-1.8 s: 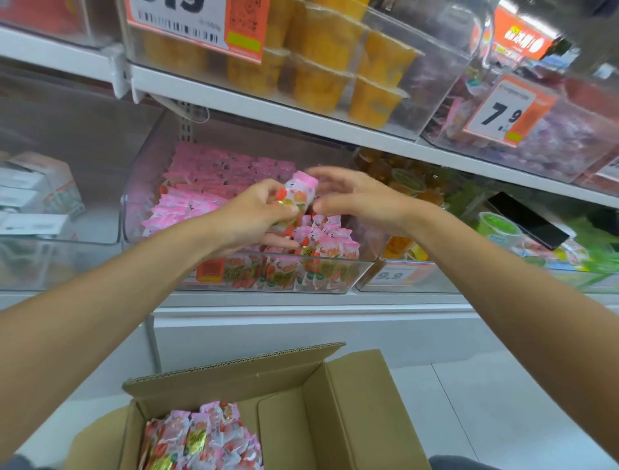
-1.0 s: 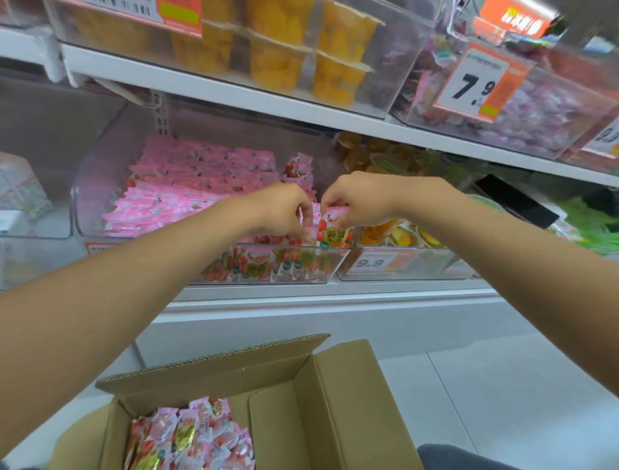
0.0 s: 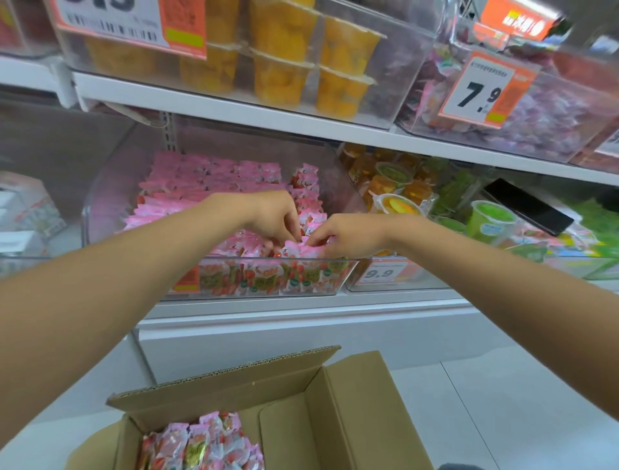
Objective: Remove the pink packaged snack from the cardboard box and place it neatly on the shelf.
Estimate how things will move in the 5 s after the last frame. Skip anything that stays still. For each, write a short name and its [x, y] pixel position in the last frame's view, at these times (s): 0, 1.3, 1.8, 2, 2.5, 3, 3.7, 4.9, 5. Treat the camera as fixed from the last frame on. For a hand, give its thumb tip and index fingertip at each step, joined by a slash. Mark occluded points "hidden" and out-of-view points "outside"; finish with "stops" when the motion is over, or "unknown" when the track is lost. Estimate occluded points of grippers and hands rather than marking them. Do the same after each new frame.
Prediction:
pink snack packet: [305, 252] [309, 252] [319, 250] [319, 247] [309, 237] [286, 261] [312, 258] hidden hidden
left hand: [289, 239]/[296, 241] [281, 252]/[291, 252] [311, 255]/[310, 247] [319, 248]/[306, 249] [293, 244]/[294, 241] [279, 250]/[281, 251] [299, 255]/[300, 253] outside outside/[218, 468]
right hand: [316, 252]/[305, 253] [325, 252]/[320, 249] [331, 252]/[329, 244] [328, 255]/[343, 238] [315, 233]/[320, 232] [293, 254]/[287, 260] [337, 252]/[332, 258] outside outside

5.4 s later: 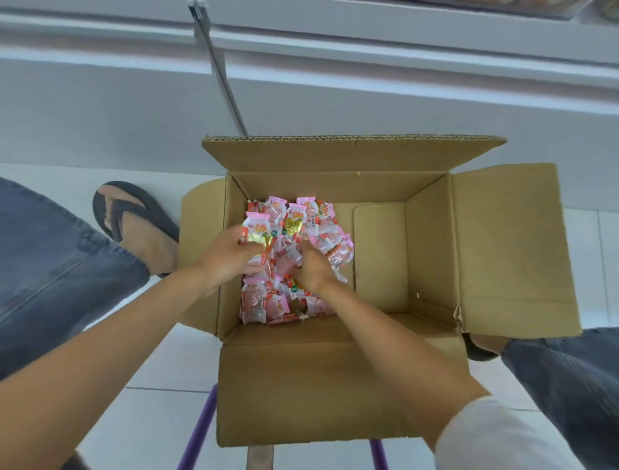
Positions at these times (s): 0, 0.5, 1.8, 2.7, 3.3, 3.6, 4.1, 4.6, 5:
bunch of pink snack packets: [257, 235] [269, 239] [267, 221] [276, 231] [290, 253] [287, 250] [288, 187] hidden hidden
left hand: [264, 250]/[263, 239] [281, 255]/[280, 239] [282, 210]/[290, 220] [292, 232]/[287, 214] [310, 262]/[289, 240] [301, 257]/[289, 238] [318, 151]/[310, 155] unknown
right hand: [287, 269]/[297, 249] [324, 235]/[326, 220] [313, 210]/[314, 206] [324, 240]/[344, 250] [344, 271]/[345, 252] [351, 272]/[355, 275] [299, 195]/[285, 159] outside unknown

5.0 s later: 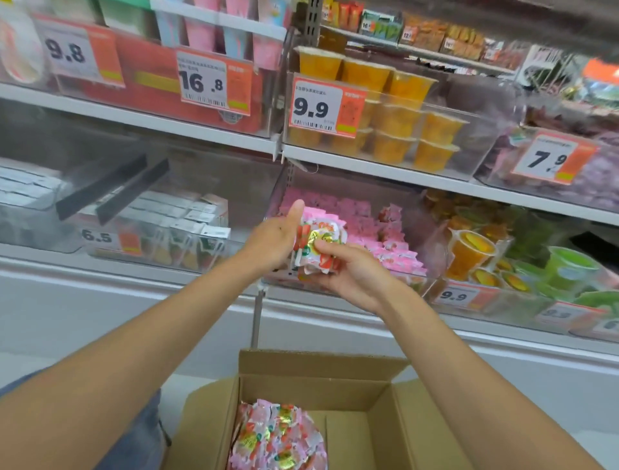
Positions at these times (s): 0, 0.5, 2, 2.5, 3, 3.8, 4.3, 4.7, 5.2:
bunch of pink snack packets: [319, 242] [307, 181] [290, 178] stops
bunch of pink snack packets: hidden hidden hidden hidden hidden [298, 433] [271, 432] [262, 433] [274, 420]
left hand: [303, 202]/[307, 246] [284, 193]/[278, 192] [285, 191]/[278, 195] [281, 221]/[271, 220] [269, 411]/[266, 410] [304, 446]/[302, 425] [280, 437]/[259, 434] [270, 430]/[259, 426] [283, 420]/[276, 415]
right hand: [311, 247]/[302, 243] [304, 186]/[305, 179] [278, 204]/[291, 175] [321, 229]/[320, 211] [320, 442]/[329, 427] [299, 437]/[298, 428] outside/[302, 462] [302, 450]/[307, 447] [313, 412]/[318, 402]

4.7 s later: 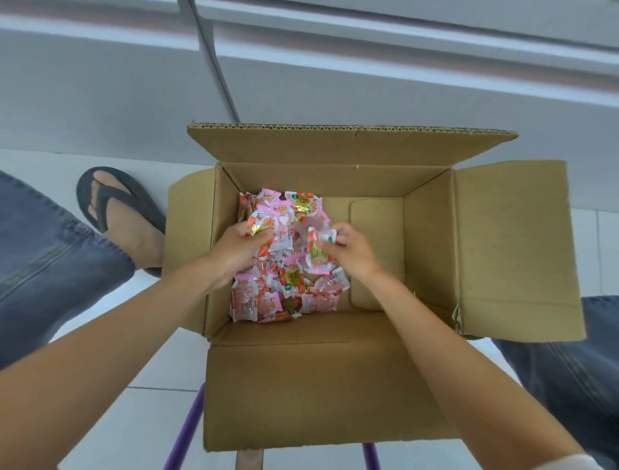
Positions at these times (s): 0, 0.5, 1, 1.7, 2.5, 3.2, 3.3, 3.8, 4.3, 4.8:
bunch of pink snack packets: [268, 229] [279, 218] [305, 208] [268, 229] [287, 208] [296, 197] [299, 179] outside outside outside
left hand: [276, 227]/[266, 220] [289, 220]/[282, 211] [297, 198]/[314, 204] [281, 222]/[264, 214] [298, 219]/[296, 208] [303, 198]/[303, 189] [306, 165]/[321, 173] unknown
right hand: [318, 244]/[325, 241] [330, 211]/[337, 199] [311, 215]/[301, 219] [322, 246]/[332, 223] [330, 200]/[329, 192] [319, 195]/[306, 199] [310, 181]/[309, 177] unknown

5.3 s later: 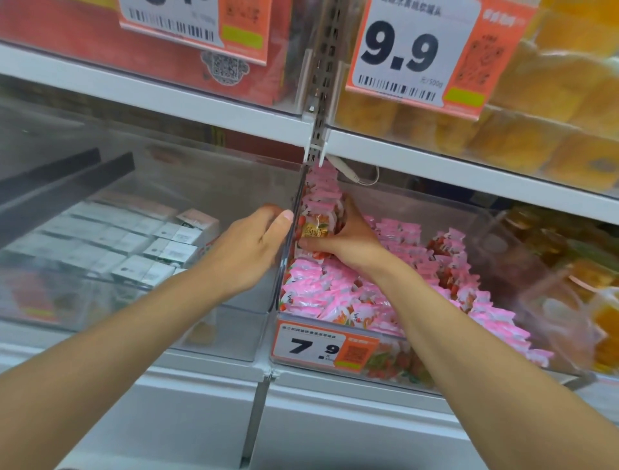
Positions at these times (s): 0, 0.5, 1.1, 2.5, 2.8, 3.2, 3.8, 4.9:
left hand: [288, 210]/[289, 226] [288, 209]/[287, 230] [289, 210]/[283, 238] outside outside outside outside outside
right hand: [301, 248]/[326, 203] [289, 231]/[324, 188] [290, 238]/[304, 229] outside outside outside outside outside

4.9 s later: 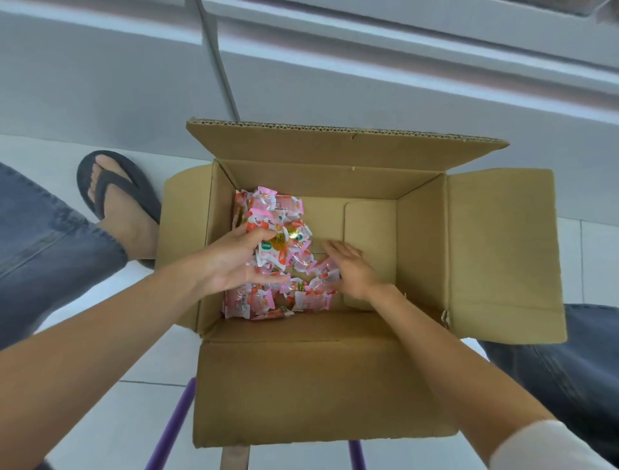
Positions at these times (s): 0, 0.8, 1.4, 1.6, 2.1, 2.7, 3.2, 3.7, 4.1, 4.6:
bunch of pink snack packets: [280, 244] [275, 228] [284, 211] [296, 216] [293, 70] hidden outside outside outside outside
left hand: [283, 235]/[270, 224] [296, 222]/[282, 212] [295, 201]/[300, 207] [310, 235]/[313, 215] [300, 26]/[318, 59] unknown
right hand: [325, 285]/[325, 243] [297, 231]/[292, 221] [327, 240]/[322, 177] [304, 220]/[323, 154] [286, 89]/[260, 62] unknown

